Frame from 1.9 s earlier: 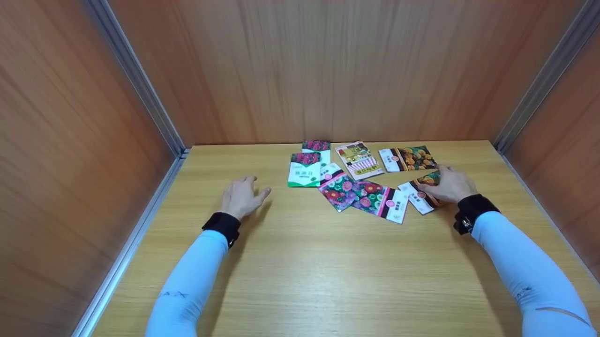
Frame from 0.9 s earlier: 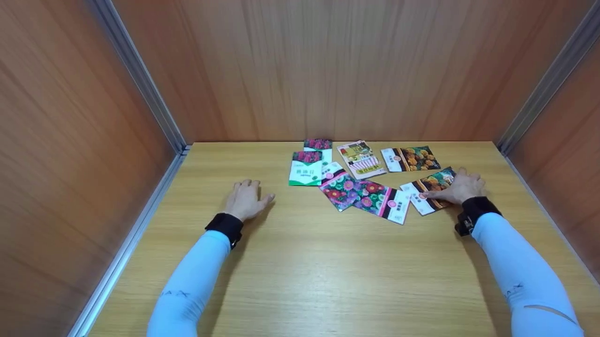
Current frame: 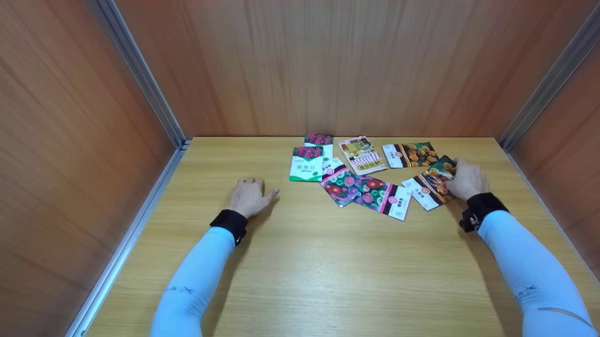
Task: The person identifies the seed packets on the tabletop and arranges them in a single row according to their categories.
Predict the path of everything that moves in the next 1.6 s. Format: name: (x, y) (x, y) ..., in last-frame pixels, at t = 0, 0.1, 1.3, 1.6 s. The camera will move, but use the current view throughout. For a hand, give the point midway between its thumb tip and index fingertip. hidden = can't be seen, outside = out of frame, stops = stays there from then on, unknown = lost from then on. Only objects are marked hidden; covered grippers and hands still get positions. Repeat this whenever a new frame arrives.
orange marigold seed packet: (433, 183) (434, 183) (395, 175) (372, 188)
left hand: (266, 187) (267, 187) (301, 177) (318, 183)
right hand: (448, 172) (449, 171) (399, 159) (370, 170)

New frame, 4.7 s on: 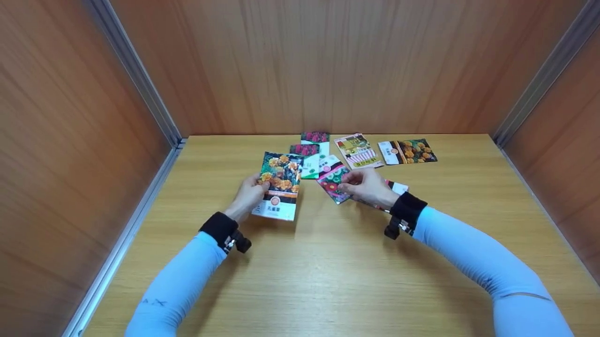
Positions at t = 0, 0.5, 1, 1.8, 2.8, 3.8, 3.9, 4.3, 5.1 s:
orange marigold seed packet: (278, 185) (254, 191) (223, 193) (197, 206) (193, 211) (198, 211) (192, 211) stops
left hand: (262, 177) (238, 183) (203, 187) (174, 202) (175, 213) (191, 196) (197, 195) (216, 195) (238, 198)
right hand: (336, 186) (351, 179) (361, 181) (370, 175) (386, 161) (399, 158) (401, 158) (404, 162) (403, 166)

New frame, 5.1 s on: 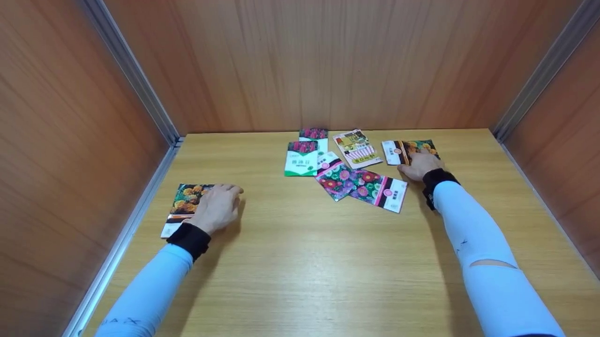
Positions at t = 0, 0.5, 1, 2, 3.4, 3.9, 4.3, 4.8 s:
orange marigold seed packet: (411, 153) (414, 161) (414, 162) (415, 166) (413, 147) (416, 141) (397, 145) (373, 152)
left hand: (236, 197) (238, 200) (245, 203) (277, 203) (282, 205) (284, 207) (290, 205) (294, 199)
right hand: (402, 162) (405, 165) (417, 163) (423, 166) (427, 146) (429, 138) (408, 139) (383, 144)

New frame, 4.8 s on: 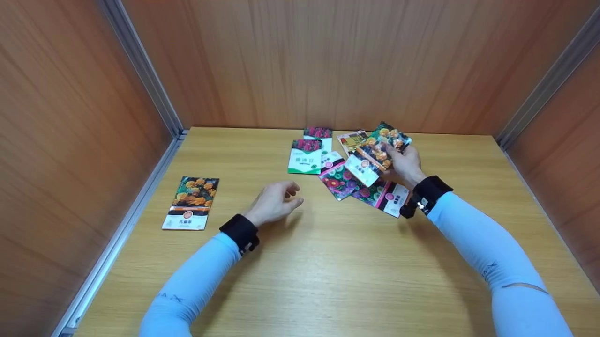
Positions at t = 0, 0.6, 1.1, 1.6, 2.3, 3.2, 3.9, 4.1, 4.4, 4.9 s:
orange marigold seed packet: (378, 154) (348, 173) (328, 193) (316, 198) (302, 197) (279, 194) (254, 196) (249, 198) (247, 201) (239, 204)
left hand: (297, 196) (299, 189) (306, 185) (304, 184) (292, 185) (268, 183) (244, 187) (236, 190) (234, 200) (226, 204)
right hand: (388, 146) (352, 161) (333, 177) (320, 184) (307, 194) (315, 195) (320, 198) (326, 198) (333, 200) (342, 198)

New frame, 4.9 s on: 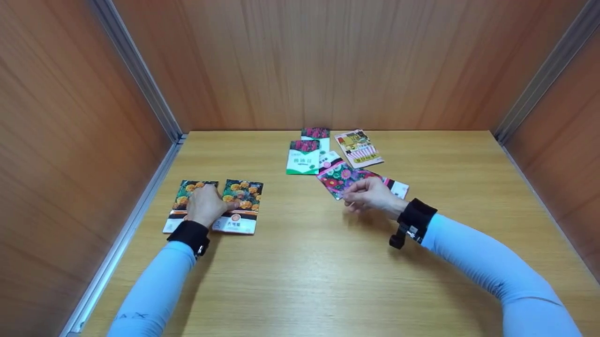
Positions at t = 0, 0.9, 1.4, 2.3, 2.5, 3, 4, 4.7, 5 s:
left hand: (226, 206) (220, 207) (222, 206) (252, 190) (264, 186) (299, 181) (336, 202) stops
right hand: (340, 197) (338, 197) (341, 194) (346, 184) (345, 180) (345, 174) (347, 176) (339, 178) (338, 178)

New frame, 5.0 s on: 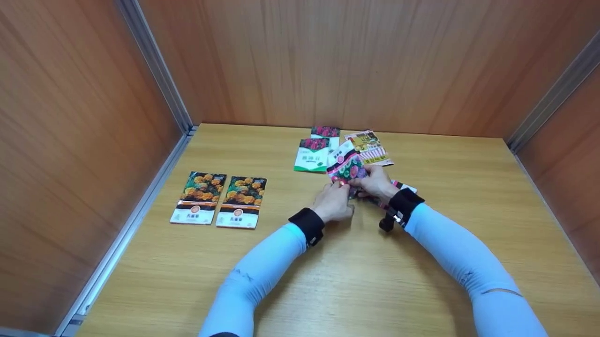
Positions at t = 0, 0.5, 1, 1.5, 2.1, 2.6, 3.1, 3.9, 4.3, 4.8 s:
pink and purple aster seed packet: (346, 165) (351, 168) (344, 183) (342, 188) (328, 181) (313, 178) (300, 184) (289, 204) stops
left hand: (345, 200) (341, 181) (339, 165) (329, 173) (308, 174) (292, 173) (280, 186) (268, 207) (265, 208) (264, 208)
right hand: (346, 178) (353, 178) (344, 187) (347, 182) (343, 174) (324, 181) (313, 188) (300, 204) stops

